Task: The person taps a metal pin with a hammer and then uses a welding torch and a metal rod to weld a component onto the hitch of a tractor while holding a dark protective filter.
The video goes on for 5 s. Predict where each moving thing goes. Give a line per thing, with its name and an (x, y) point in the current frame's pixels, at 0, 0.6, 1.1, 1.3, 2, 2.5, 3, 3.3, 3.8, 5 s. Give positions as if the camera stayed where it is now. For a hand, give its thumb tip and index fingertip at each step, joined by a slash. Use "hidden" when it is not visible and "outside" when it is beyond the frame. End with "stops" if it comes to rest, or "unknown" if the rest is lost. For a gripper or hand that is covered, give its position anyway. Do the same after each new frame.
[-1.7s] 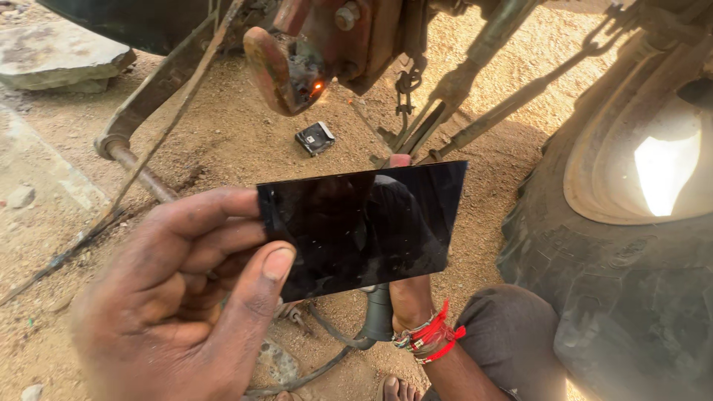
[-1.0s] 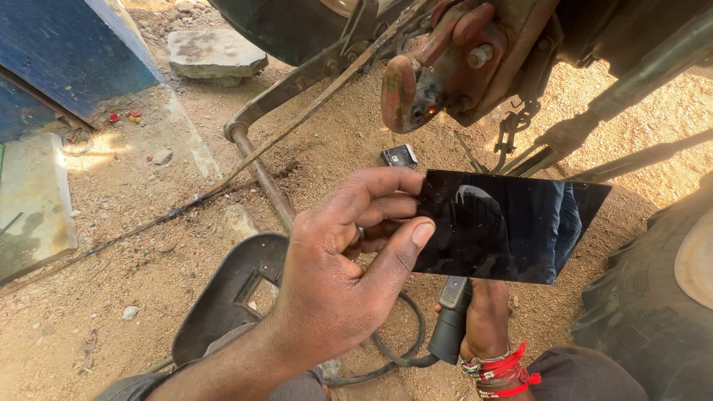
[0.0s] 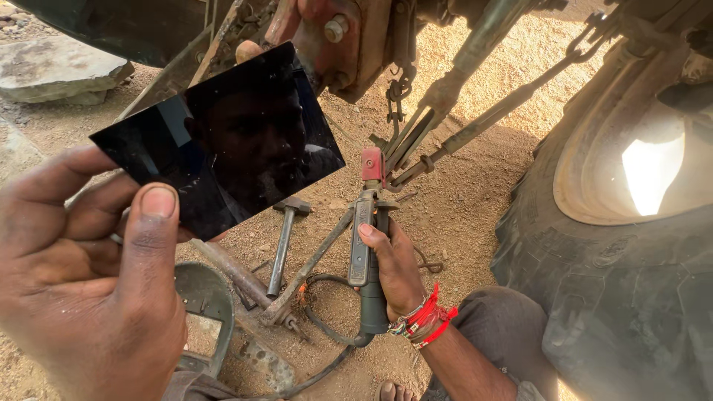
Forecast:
dark welding filter glass: (221, 143) (330, 207) (326, 203) (327, 202) (329, 201) (329, 202) (329, 202) (330, 202) (329, 202) (294, 176)
welding electrode holder with rod: (370, 243) (365, 271) (366, 269) (365, 268) (366, 270) (365, 269) (363, 269) (362, 270) (360, 269) (357, 245)
left hand: (154, 184)/(103, 147) (260, 229)/(242, 183) (251, 218)/(231, 177) (251, 216)/(234, 174) (251, 214)/(230, 175) (251, 214)/(231, 176) (253, 218)/(233, 177) (254, 221)/(231, 177) (251, 217)/(230, 176) (222, 203)/(192, 169)
right hand: (365, 228)/(360, 228) (363, 235)/(357, 235) (361, 238)/(356, 239) (360, 238)/(355, 239) (357, 238)/(353, 238) (358, 235)/(353, 238) (355, 243)/(353, 233) (350, 240)/(351, 229) (350, 245)/(352, 229) (354, 217)/(356, 215)

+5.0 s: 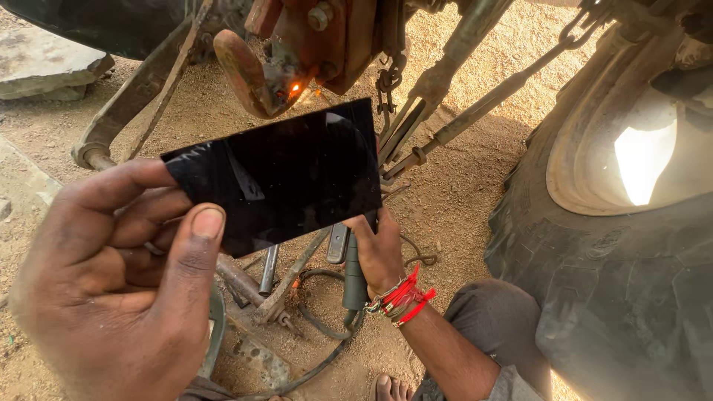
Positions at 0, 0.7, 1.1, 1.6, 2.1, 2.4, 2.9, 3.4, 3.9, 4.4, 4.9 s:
dark welding filter glass: (278, 176) (234, 147) (334, 223) (330, 220) (326, 221) (325, 220) (329, 224) (326, 227) (326, 227) (158, 130) (135, 130)
welding electrode holder with rod: (351, 243) (351, 222) (350, 280) (352, 277) (352, 276) (351, 276) (353, 278) (354, 279) (354, 278) (364, 225) (367, 186)
left hand: (196, 209)/(159, 172) (172, 197)/(113, 149) (252, 236)/(231, 189) (245, 235)/(222, 188) (242, 237)/(215, 188) (239, 236)/(216, 193) (245, 241)/(219, 193) (241, 243)/(215, 196) (239, 245)/(212, 195) (94, 189)/(42, 155) (71, 197)/outside
right hand: (347, 214)/(349, 210) (335, 215)/(340, 206) (344, 227)/(344, 213) (340, 231)/(342, 217) (342, 242)/(343, 218) (344, 240)/(344, 220) (353, 226)/(351, 211) (353, 224)/(349, 214) (352, 221)/(347, 212) (348, 223)/(361, 204) (325, 224)/(381, 149)

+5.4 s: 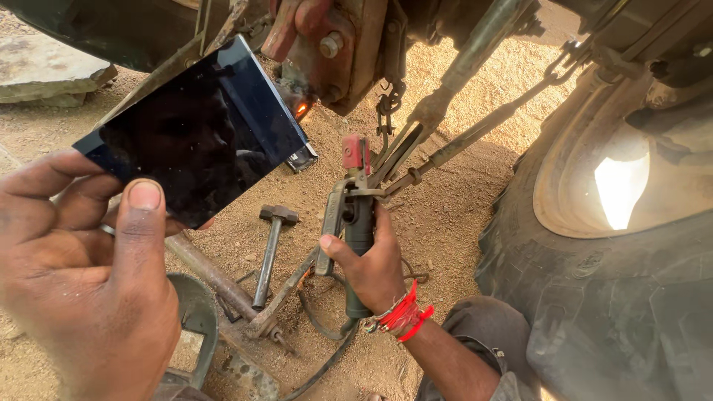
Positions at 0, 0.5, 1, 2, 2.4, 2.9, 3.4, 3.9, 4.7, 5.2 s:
dark welding filter glass: (194, 133) (277, 180) (325, 216) (311, 210) (308, 209) (305, 206) (190, 131) (200, 137) (310, 210) (308, 211)
welding electrode holder with rod: (354, 223) (346, 236) (345, 284) (358, 260) (357, 258) (356, 250) (355, 210) (342, 221) (348, 269) (350, 266)
left hand: (143, 183)/(87, 153) (210, 214)/(176, 180) (263, 236)/(243, 196) (246, 228)/(231, 191) (244, 226)/(228, 189) (242, 226)/(231, 194) (135, 176)/(84, 154) (141, 182)/(96, 156) (248, 229)/(232, 190) (243, 229)/(227, 190)
right hand: (324, 238)/(353, 203) (314, 239)/(338, 211) (331, 244)/(342, 227) (372, 210)/(346, 223) (370, 205)/(344, 216) (365, 208)/(346, 212) (347, 221)/(364, 182) (339, 234)/(356, 193) (340, 239)/(340, 226) (339, 233)/(342, 229)

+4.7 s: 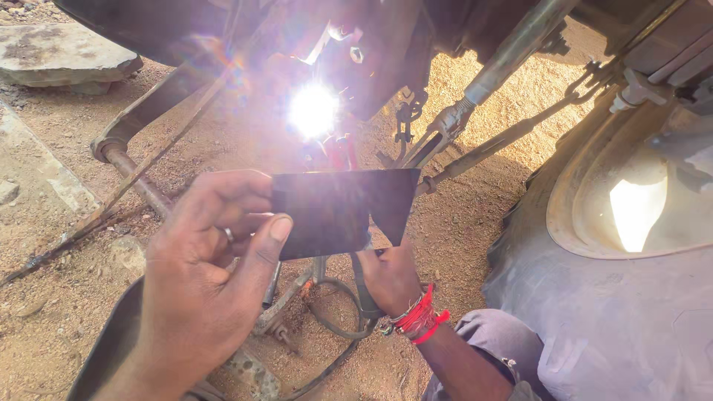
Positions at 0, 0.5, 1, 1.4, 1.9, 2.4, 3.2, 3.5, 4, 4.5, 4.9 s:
welding electrode holder with rod: (362, 273) (363, 271) (363, 269) (329, 159) (326, 158) (326, 158) (362, 269) stops
right hand: (356, 243)/(355, 230) (355, 237)/(356, 234) (352, 237)/(356, 223) (344, 238)/(353, 230) (342, 242)/(360, 270) (341, 240)/(367, 280) (355, 237)/(359, 221) (363, 234)/(362, 218) (362, 237)/(362, 219) (360, 232)/(358, 221) (363, 230)/(361, 222)

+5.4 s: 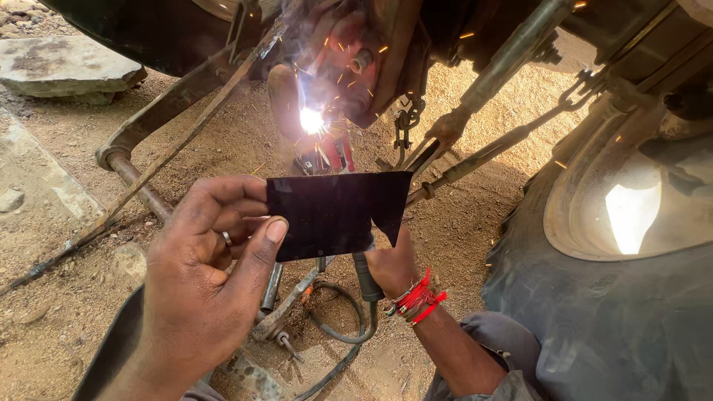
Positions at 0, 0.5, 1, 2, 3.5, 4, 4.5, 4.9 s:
welding electrode holder with rod: (364, 270) (364, 268) (365, 268) (363, 265) (330, 155) (364, 264) stops
right hand: (355, 238)/(366, 223) (350, 239)/(364, 216) (352, 238)/(371, 215) (346, 231)/(354, 213) (350, 232)/(365, 214) (352, 233)/(366, 204) (349, 238)/(364, 199) (351, 231)/(360, 207)

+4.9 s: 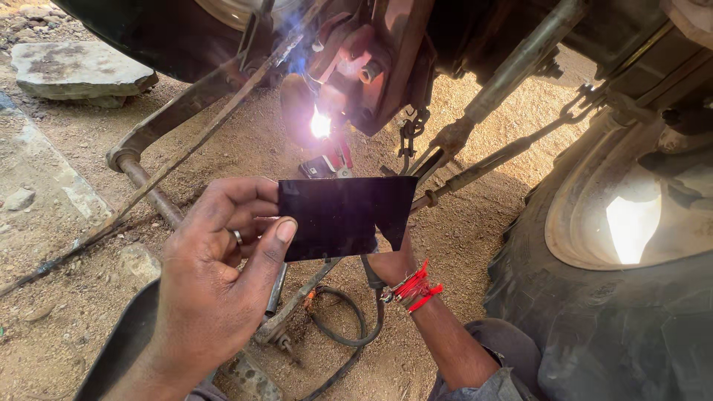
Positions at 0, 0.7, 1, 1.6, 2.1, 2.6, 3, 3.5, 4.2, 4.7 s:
dark welding filter glass: (345, 218) (345, 219) (344, 217) (342, 219) (179, 118) (197, 119) (204, 123) (209, 124) (249, 151) (341, 224)
welding electrode holder with rod: (370, 270) (371, 268) (370, 267) (370, 265) (389, 207) (396, 209) (393, 212) (384, 215) (359, 208) (375, 267)
left hand: (288, 226)/(277, 192) (289, 229)/(277, 190) (289, 227)/(280, 193) (284, 232)/(274, 197) (137, 179)/(89, 162) (158, 174)/(116, 154) (161, 171)/(123, 151) (167, 171)/(128, 149) (201, 192)/(173, 166) (283, 246)/(268, 208)
right hand: (354, 237)/(363, 213) (354, 234)/(361, 212) (352, 239)/(363, 208) (362, 248)/(377, 199) (393, 210)/(393, 184) (404, 210)/(400, 192) (401, 212)/(398, 193) (394, 213)/(389, 196) (367, 205)/(369, 183) (371, 214)/(367, 198)

